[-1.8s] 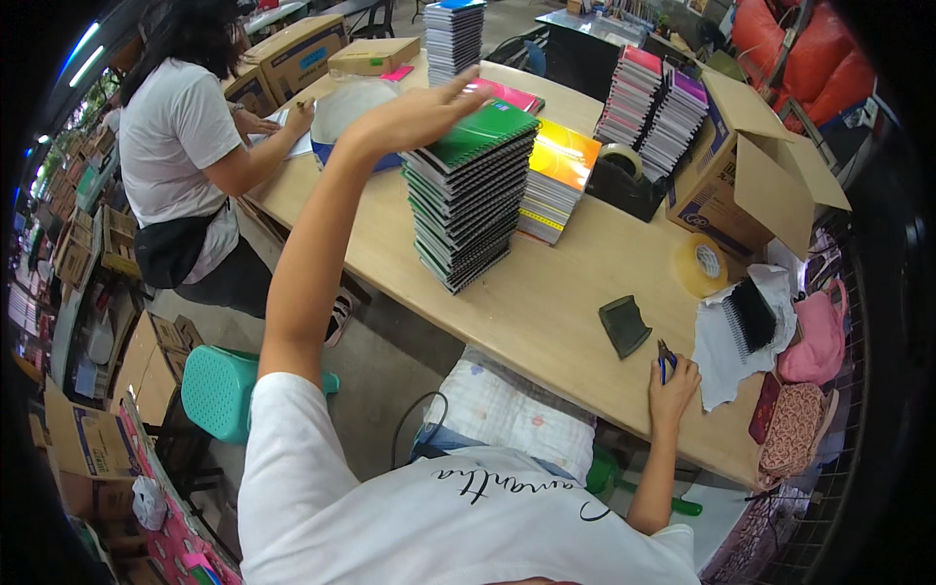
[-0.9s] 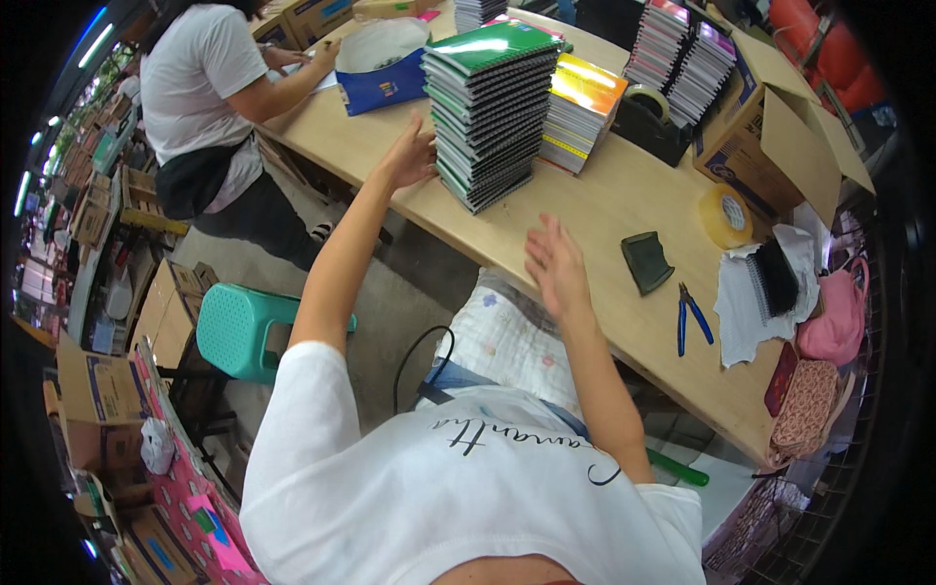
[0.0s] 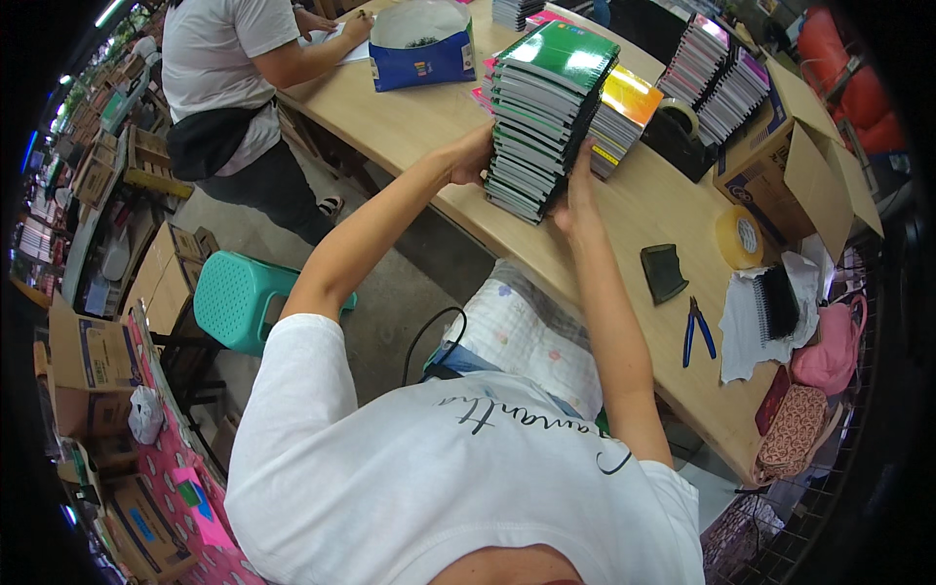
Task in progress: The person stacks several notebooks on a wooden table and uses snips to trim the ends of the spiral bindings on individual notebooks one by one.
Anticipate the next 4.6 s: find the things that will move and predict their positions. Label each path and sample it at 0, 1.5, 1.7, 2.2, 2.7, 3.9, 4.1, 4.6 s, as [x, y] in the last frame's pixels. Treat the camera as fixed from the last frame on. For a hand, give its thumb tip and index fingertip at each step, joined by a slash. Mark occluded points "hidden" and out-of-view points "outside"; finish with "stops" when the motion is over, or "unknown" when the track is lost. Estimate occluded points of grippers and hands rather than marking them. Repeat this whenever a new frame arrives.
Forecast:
stack of green spiral notebooks: [543, 120] [507, 169] [523, 171] [559, 176] [564, 170] [558, 172] [562, 169] [475, 201]
left hand: [512, 106]/[529, 141] [488, 221]/[499, 224] [497, 227]/[510, 232] [484, 239]/[511, 248] [467, 189]/[494, 211] [475, 205]/[493, 215] [476, 209]/[498, 218] [455, 230]/[481, 234]
right hand: [597, 137]/[549, 133] [580, 176]/[530, 191] [574, 163]/[540, 171] [593, 166]/[557, 178] [624, 239]/[584, 225] [584, 199]/[554, 204] [582, 194]/[549, 201] [541, 207]/[506, 213]

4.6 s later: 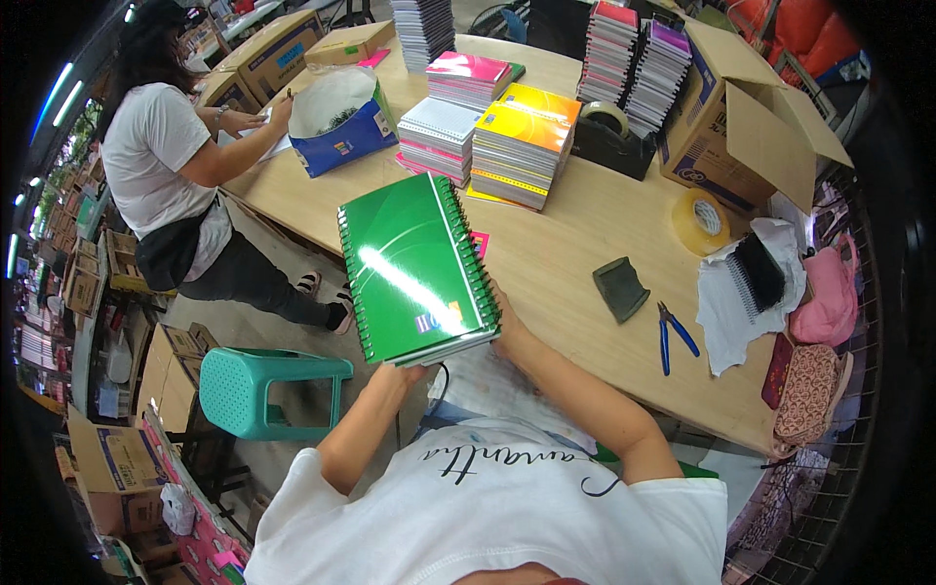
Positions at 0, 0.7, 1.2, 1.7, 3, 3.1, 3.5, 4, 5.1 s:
stack of green spiral notebooks: [417, 271] [443, 167] [524, 26] [510, 5] [483, 52] [483, 52] [487, 52] [510, 39] [560, 40]
left hand: [406, 301]/[433, 299] [398, 165]/[451, 184] outside/[539, 17] outside/[529, 5] [479, 46]/[489, 58] [476, 47]/[486, 58] [472, 48]/[482, 57] [493, 49]/[507, 65] [530, 48]/[543, 64]
right hand: [477, 261]/[452, 272] [504, 94]/[434, 123] outside outside [521, 36]/[515, 62] [520, 36]/[517, 65] [519, 35]/[523, 60] outside [585, 22]/[579, 11]

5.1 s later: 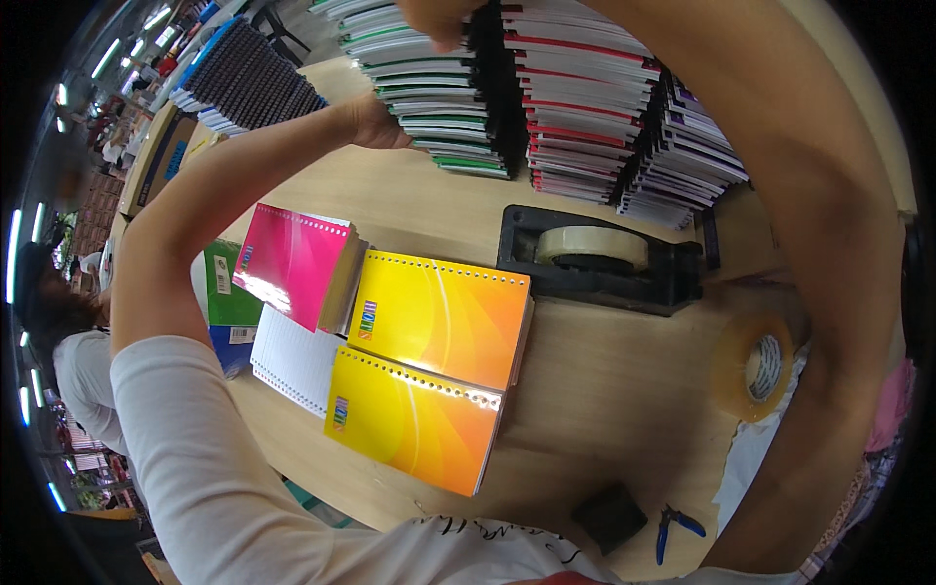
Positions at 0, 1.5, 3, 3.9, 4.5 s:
double stack of unbound yellow notebooks: [427, 369] [427, 369] [427, 369] [422, 348] [431, 334]
loose pink notebook cover: [394, 442] [394, 442] [265, 351] [287, 383] [287, 383]
right hand: [492, 12]/outside outside/[688, 579] [451, 542]/[443, 549] [556, 275]/[541, 267] [540, 253]/[527, 264]

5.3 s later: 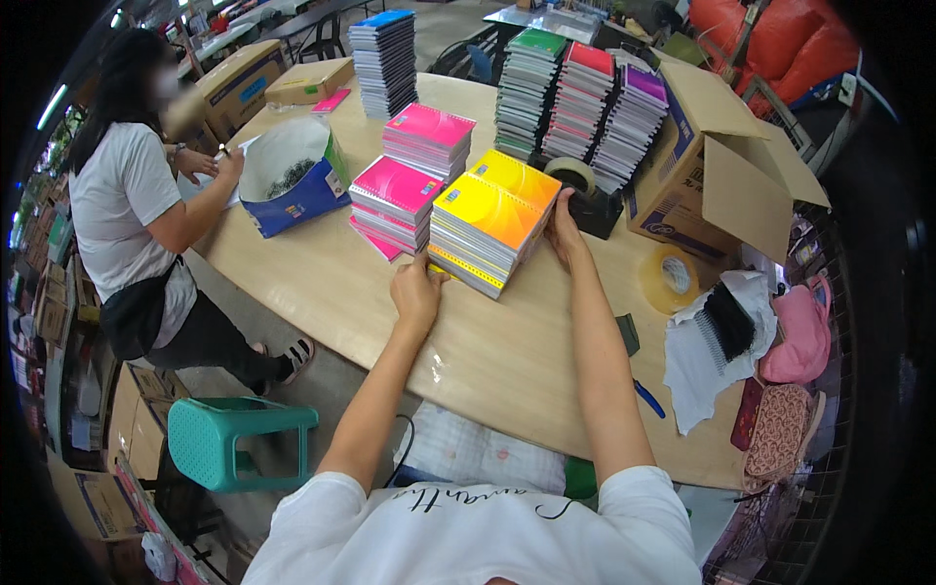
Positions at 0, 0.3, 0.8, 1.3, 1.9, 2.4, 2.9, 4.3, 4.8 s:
double stack of unbound yellow notebooks: [491, 219] [554, 240] [587, 252] stops
yellow-orange notebook: [488, 209] [557, 234] [590, 236] [585, 228] [545, 336] [542, 370] [543, 373] [553, 384] [557, 389]
black spiral coil: hidden hidden hidden hidden hidden [608, 385] [600, 397] [605, 423] [597, 412]
dark green rubber pad: [627, 333] [627, 333] [627, 333] [627, 333] [627, 333] [627, 333] [627, 333] [611, 378] [598, 368]
left hand: [445, 276]/[430, 260] [506, 294]/[490, 280] [529, 297]/[519, 279] [566, 215]/[543, 211] [508, 311]/[530, 281] [539, 365]/[535, 350] [539, 369]/[535, 355] [554, 385]/[539, 357] [557, 389]/[541, 358]
right hand: [570, 188]/[539, 193] [620, 203]/[584, 204] [605, 379]/[620, 351] [629, 367]/[634, 343] [719, 350]/[725, 339] [611, 388]/[611, 375] [595, 400]/[595, 389] [601, 394]/[589, 373] [598, 382]/[586, 367]

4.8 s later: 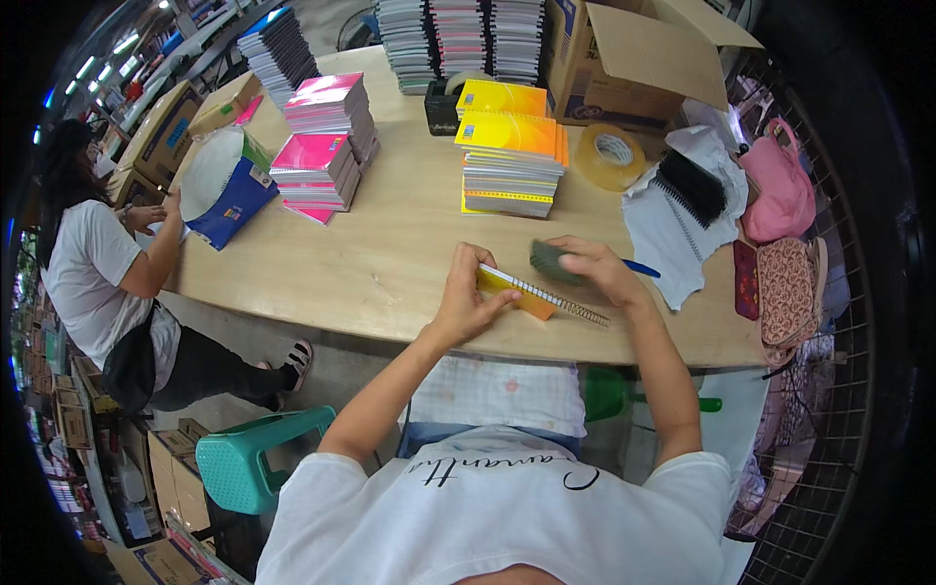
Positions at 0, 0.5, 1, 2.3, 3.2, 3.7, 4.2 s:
blue-handled snips: [635, 269] [635, 269] [635, 269] [532, 286] [600, 268] stops
yellow-orange notebook: [516, 292] [503, 290] [524, 300] [504, 328] [347, 277] stops
yellow-orange notebook: [509, 135] [509, 135] [509, 135] [509, 135] [518, 136] [475, 152] [455, 276]
black spiral coil: [567, 306] [538, 319] [536, 296] [520, 310] [329, 272] stops
dark green rubber pad: [557, 262] [522, 280] [518, 251] stops
left hand: [517, 293]/[490, 265] [477, 274]/[472, 261] [485, 274]/[476, 247] [472, 288]/[444, 221] [490, 126]/[459, 130] [432, 154]/[415, 107] [430, 277]/[439, 256]
right hand: [555, 272]/[542, 263] [530, 274]/[529, 260] [523, 256]/[523, 248] [527, 292]/[530, 272] [669, 216]/[682, 210] [670, 230]/[674, 216] [520, 266]/[525, 246]

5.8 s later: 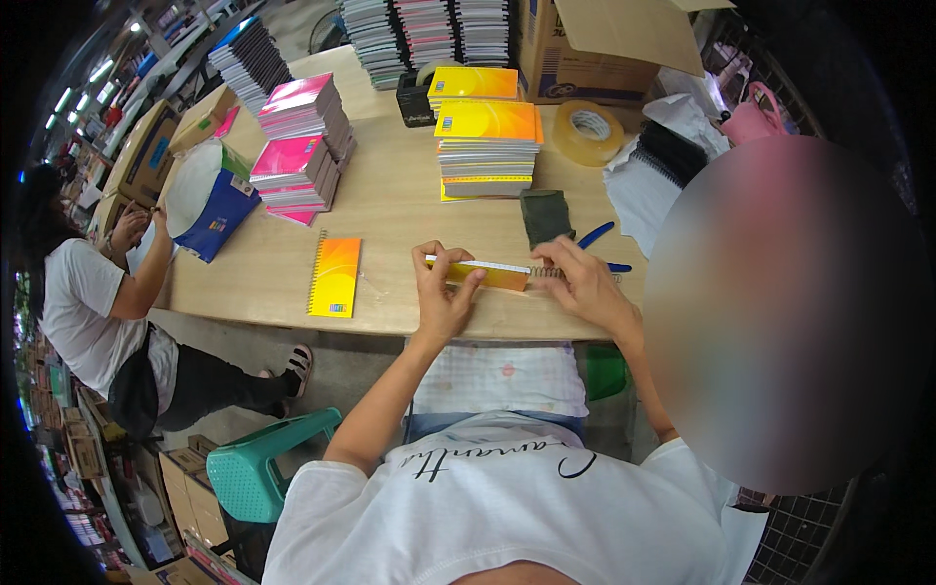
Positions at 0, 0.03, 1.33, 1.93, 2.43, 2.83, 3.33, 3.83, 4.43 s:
blue-handled snips: [598, 247] [598, 247] [598, 247] [598, 247] [598, 247] [582, 257] [507, 251] [544, 231] [566, 241]
yellow-orange notebook: [483, 273] [482, 274] [490, 275] [490, 281] [498, 283] [475, 285] [489, 308] [438, 286] [334, 270]
black spiral coil: [550, 272] [543, 269] [565, 293] [538, 294] [524, 277] [493, 266] [516, 291] [440, 251] [359, 294]
dark green rubber pad: [546, 216] [546, 216] [533, 265] [504, 261] [499, 242] [479, 238] stops
left hand: [482, 273]/[467, 261] [482, 273]/[467, 261] [494, 279]/[467, 256] [468, 272]/[454, 246] [466, 270]/[449, 240] [446, 269]/[423, 221] [467, 272]/[441, 224] [399, 272]/[385, 246] [368, 224]/[370, 215]
right hand: [539, 280]/[537, 261] [538, 280]/[538, 259] [537, 253]/[522, 253] [512, 253]/[513, 248] [509, 226]/[494, 241] [589, 267]/[586, 228] [527, 254]/[508, 223] [543, 241]/[551, 215] [571, 255]/[578, 226]

